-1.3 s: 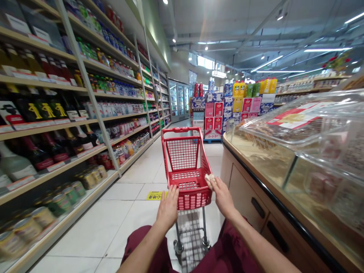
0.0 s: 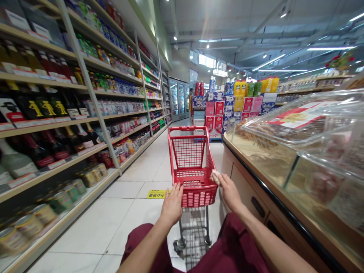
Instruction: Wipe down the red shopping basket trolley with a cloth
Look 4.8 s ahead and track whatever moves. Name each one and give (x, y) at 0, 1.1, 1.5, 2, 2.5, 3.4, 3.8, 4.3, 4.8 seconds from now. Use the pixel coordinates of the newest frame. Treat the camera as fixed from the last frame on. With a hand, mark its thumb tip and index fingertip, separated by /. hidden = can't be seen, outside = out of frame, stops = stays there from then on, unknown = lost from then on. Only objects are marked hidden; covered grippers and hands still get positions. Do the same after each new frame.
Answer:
red shopping basket trolley: (192, 171) (192, 164) (193, 162) (194, 167) stops
small white cloth: (215, 177) (190, 178) (195, 176) (201, 188) (213, 198) (200, 202) (188, 206) (202, 194) (217, 182)
left hand: (177, 206)/(182, 187) (177, 186)/(183, 174) (185, 185)/(189, 175) (181, 197)/(186, 182) (181, 200)/(185, 182) (181, 199)/(186, 183) (178, 193)/(183, 179) (181, 196)/(187, 184) (180, 199)/(186, 183)
right hand: (220, 185)/(214, 177) (194, 187)/(187, 179) (201, 186)/(193, 179) (209, 201)/(200, 193) (223, 206)/(210, 196) (208, 209)/(196, 200) (190, 210)/(182, 204) (211, 205)/(200, 196) (225, 197)/(217, 186)

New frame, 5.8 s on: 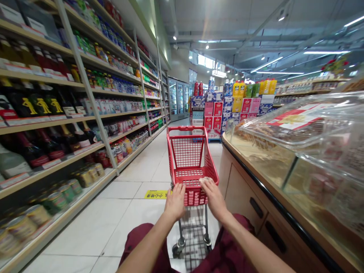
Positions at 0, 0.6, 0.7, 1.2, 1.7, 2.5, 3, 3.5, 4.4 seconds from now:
small white cloth: (204, 180) (193, 182) (204, 180) (210, 180) (210, 183) (213, 184) (213, 181) (210, 183) (209, 184)
right hand: (209, 191)/(201, 181) (200, 191)/(193, 184) (210, 187)/(202, 181) (210, 188)/(204, 180) (215, 186)/(209, 179) (217, 187)/(211, 181) (218, 188)/(210, 181) (216, 190)/(208, 182) (213, 190)/(206, 182)

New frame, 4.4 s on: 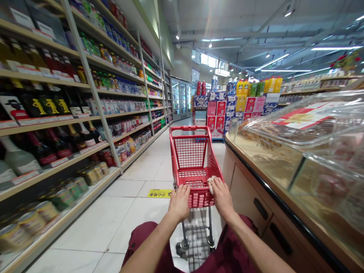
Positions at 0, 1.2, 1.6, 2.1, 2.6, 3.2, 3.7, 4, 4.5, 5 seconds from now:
red shopping basket trolley: (194, 170) (194, 170) (194, 170) (195, 170) (195, 170) (194, 174) (185, 178) (181, 176) stops
small white cloth: (212, 184) (214, 182) (209, 182) (212, 183) (211, 183) (221, 183) (222, 184) (213, 192) (215, 178) (214, 177)
left hand: (186, 205)/(190, 186) (185, 207)/(188, 186) (186, 207)/(188, 186) (188, 207)/(191, 186) (188, 202)/(190, 186) (197, 194)/(195, 198) (178, 190)/(182, 174) (186, 196)/(188, 176) (176, 188)/(176, 171) (180, 188)/(181, 172)
right hand: (216, 190)/(209, 181) (218, 189)/(211, 181) (215, 190)/(207, 182) (217, 191)/(210, 181) (215, 191)/(208, 181) (224, 186)/(219, 180) (226, 189)/(219, 183) (220, 199)/(211, 187) (219, 183)/(213, 175) (220, 183)/(213, 174)

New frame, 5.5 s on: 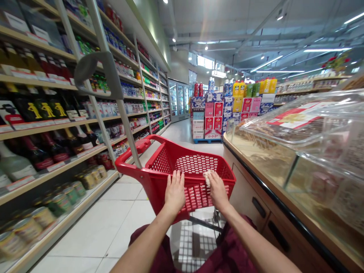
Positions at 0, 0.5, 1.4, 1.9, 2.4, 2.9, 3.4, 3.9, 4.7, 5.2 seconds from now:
red shopping basket trolley: (182, 179) (183, 179) (187, 178) (186, 179) (187, 179) (188, 180) (189, 184) (188, 183) stops
small white cloth: (207, 178) (200, 178) (190, 177) (165, 172) (182, 175) (183, 173) (129, 109) (133, 111) (158, 199) (171, 203)
left hand: (183, 190)/(183, 174) (174, 187)/(175, 172) (176, 187)/(176, 173) (143, 178)/(142, 164) (144, 182)/(145, 164) (147, 181)/(149, 165) (134, 178)/(138, 162) (135, 180)/(138, 164) (133, 181)/(139, 163) (154, 180)/(160, 164)
right hand: (216, 184)/(208, 175) (209, 184)/(201, 175) (198, 183)/(191, 173) (169, 177)/(163, 168) (185, 178)/(179, 169) (191, 178)/(183, 169) (136, 125)/(127, 116) (143, 131)/(132, 123) (162, 208)/(152, 204) (178, 198)/(167, 194)

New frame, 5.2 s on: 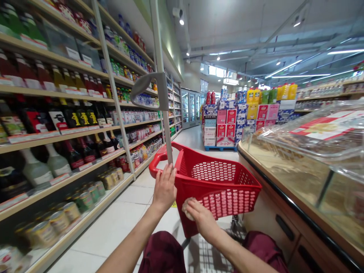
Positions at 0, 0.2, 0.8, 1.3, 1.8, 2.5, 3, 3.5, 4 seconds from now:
small white cloth: (188, 208) (192, 178) (212, 205) (221, 178) (235, 211) (249, 189) (225, 200) (211, 194) (195, 180)
left hand: (172, 184)/(178, 169) (181, 187)/(186, 172) (191, 190)/(194, 175) (190, 192)/(194, 177) (190, 192)/(194, 177) (191, 194)/(194, 176) (191, 194)/(194, 177) (190, 194)/(193, 177) (179, 188)/(182, 172)
right hand: (195, 204)/(184, 198) (197, 191)/(189, 184) (215, 206)/(207, 200) (226, 188)/(219, 177) (240, 208)/(230, 200) (254, 200)/(245, 189) (232, 204)/(221, 195) (215, 201)/(208, 193) (200, 194)/(193, 184)

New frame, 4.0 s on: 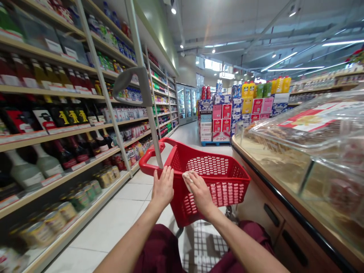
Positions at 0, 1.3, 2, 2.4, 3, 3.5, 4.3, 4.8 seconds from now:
small white cloth: (187, 177) (213, 183) (231, 180) (241, 177) (215, 178) (220, 179) (217, 179) (223, 178)
left hand: (171, 186)/(174, 170) (187, 189)/(189, 175) (188, 192)/(190, 175) (187, 193)/(189, 176) (186, 194)/(187, 176) (187, 195)/(187, 177) (188, 195)/(188, 177) (191, 193)/(188, 177)
right hand: (192, 191)/(185, 182) (219, 194)/(211, 186) (236, 194)/(229, 186) (248, 193)/(241, 181) (225, 184)/(215, 177) (228, 188)/(217, 178) (218, 179)/(215, 181) (229, 183)/(220, 179)

